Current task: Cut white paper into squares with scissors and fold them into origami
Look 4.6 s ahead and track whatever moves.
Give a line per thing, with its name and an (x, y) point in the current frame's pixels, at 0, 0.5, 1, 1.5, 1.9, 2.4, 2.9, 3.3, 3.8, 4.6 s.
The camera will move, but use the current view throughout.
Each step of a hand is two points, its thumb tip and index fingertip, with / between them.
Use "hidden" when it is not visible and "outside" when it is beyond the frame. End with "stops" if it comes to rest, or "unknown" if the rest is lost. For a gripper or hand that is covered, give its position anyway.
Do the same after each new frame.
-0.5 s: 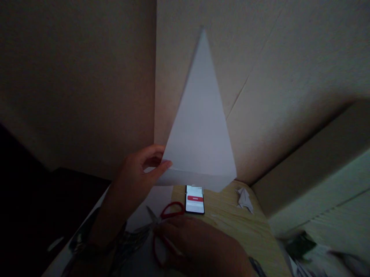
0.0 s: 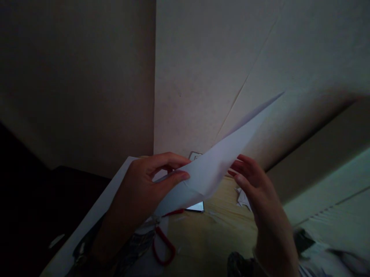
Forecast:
folded white paper sheet: (211, 169) (224, 176) (229, 174) (231, 174) (231, 172) (232, 167) (233, 166) (233, 169) (225, 176) (217, 195)
left hand: (188, 171)/(191, 166) (189, 164)/(191, 165) (189, 169)/(189, 171) (189, 169)/(191, 171) (189, 170)/(191, 171) (187, 169)/(192, 169) (187, 169)/(193, 173) (187, 172)/(192, 175) (178, 166)/(178, 174) (184, 178)/(183, 188)
right hand: (232, 172)/(234, 157) (235, 171)/(233, 167) (241, 174)/(241, 166) (244, 174)/(244, 168) (244, 174)/(246, 167) (245, 173)/(245, 166) (248, 173)/(248, 165) (243, 176)/(244, 168) (243, 175)/(241, 180) (248, 177)/(249, 172)

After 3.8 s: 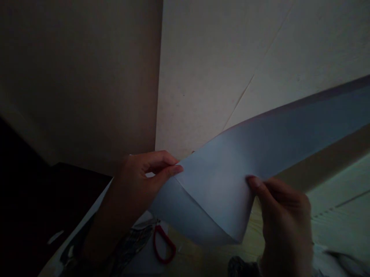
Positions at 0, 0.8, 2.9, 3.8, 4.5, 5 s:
folded white paper sheet: (228, 175) (220, 195) (206, 211) (224, 187) (219, 153) (221, 148)
left hand: (181, 164)/(181, 173) (187, 176)/(186, 186) (181, 183)/(178, 192) (183, 166)/(183, 173) (171, 154)/(170, 160) (170, 153)/(171, 159)
right hand: (246, 176)/(244, 180) (251, 177)/(252, 172) (332, 180)/(278, 165) (256, 182)/(254, 186) (246, 193)/(239, 198) (245, 180)/(251, 201)

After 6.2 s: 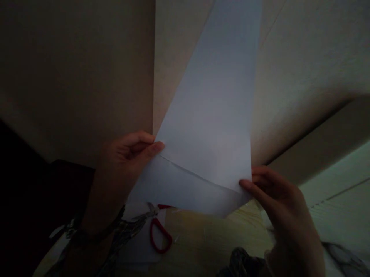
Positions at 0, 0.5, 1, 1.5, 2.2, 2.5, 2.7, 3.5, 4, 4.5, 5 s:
folded white paper sheet: (208, 127) (212, 149) (203, 156) (212, 153) (202, 151) (202, 144) (204, 148) (193, 179) (184, 139) (204, 130) (143, 83)
left hand: (162, 145)/(161, 150) (172, 155)/(170, 162) (168, 152)/(167, 160) (165, 153)/(163, 161) (160, 145)/(157, 151) (158, 144)/(155, 150) (165, 152)/(160, 156) (168, 173)/(162, 180) (158, 146)/(156, 159) (186, 165)/(182, 167) (169, 140)/(173, 159)
right hand: (240, 178)/(242, 179) (222, 202)/(225, 165) (231, 177)/(250, 148) (230, 177)/(224, 185) (234, 178)/(221, 185) (230, 178)/(220, 182) (239, 173)/(232, 180) (250, 184)/(242, 186) (294, 173)/(283, 164) (239, 172)/(232, 173) (193, 205)/(189, 189)

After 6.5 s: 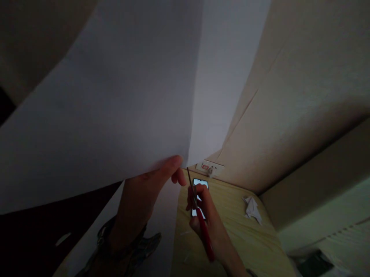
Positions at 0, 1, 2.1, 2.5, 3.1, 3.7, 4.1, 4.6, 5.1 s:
folded white paper sheet: (136, 100) (144, 111) (139, 125) (135, 125) (149, 117) (154, 127) (168, 121) (165, 126) (169, 114)
red-handled scissors: (198, 212) (192, 199) (190, 196) (192, 195) (195, 197) (240, 189) (251, 190) (248, 191) (240, 201)
left hand: (176, 159)/(177, 186) (174, 164)/(173, 180) (179, 161)/(178, 191) (178, 163)/(173, 196) (178, 162)/(173, 198) (178, 163)/(164, 200) (177, 162)/(166, 198) (177, 161)/(165, 195) (175, 161)/(163, 191)
right hand: (186, 216)/(189, 200) (183, 199)/(182, 187) (185, 197)/(182, 192) (185, 195)/(183, 191) (185, 192)/(191, 184) (232, 184)/(222, 172) (229, 176)/(235, 183) (228, 177)/(234, 180) (248, 196)/(229, 182)

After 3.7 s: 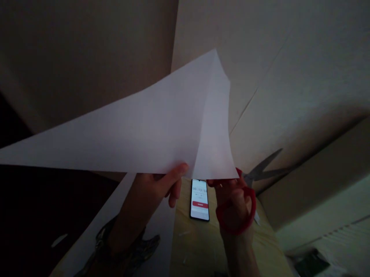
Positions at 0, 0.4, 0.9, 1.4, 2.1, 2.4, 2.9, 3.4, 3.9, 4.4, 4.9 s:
folded white paper sheet: (162, 131) (174, 125) (171, 129) (176, 119) (164, 106) (163, 109) (159, 124) (161, 127) (160, 125) stops
red-handled scissors: (244, 189) (258, 192) (258, 194) (254, 202) (197, 206) (197, 206) (199, 200) stops
left hand: (184, 165)/(172, 199) (182, 163)/(173, 198) (182, 162)/(172, 194) (180, 162)/(170, 191) (182, 159)/(176, 194) (182, 163)/(178, 197) (186, 166)/(183, 194) (185, 167)/(183, 193) (188, 167)/(188, 193) (189, 168)/(188, 196) (188, 168)/(188, 200)
right hand: (234, 185)/(224, 174) (231, 177)/(236, 184) (230, 178)/(235, 181) (249, 196)/(231, 182) (188, 211)/(187, 189) (184, 206)/(184, 189) (194, 202)/(185, 198) (191, 198)/(185, 198) stops

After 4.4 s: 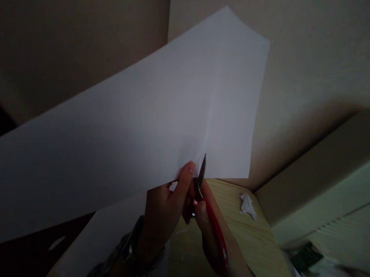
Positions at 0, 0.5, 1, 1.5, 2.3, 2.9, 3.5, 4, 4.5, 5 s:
folded white paper sheet: (159, 122) (160, 120) (160, 120) (158, 120) (158, 120) (157, 120) (142, 133) (144, 137) stops
right hand: (201, 201)/(186, 198) (198, 199)/(186, 198) (198, 200)/(187, 202) (197, 202)/(186, 205) (199, 201)/(188, 205) (198, 203)/(185, 205) (199, 205)/(185, 205) (204, 202)/(185, 200) (199, 200)/(187, 200) (200, 199)/(190, 200)

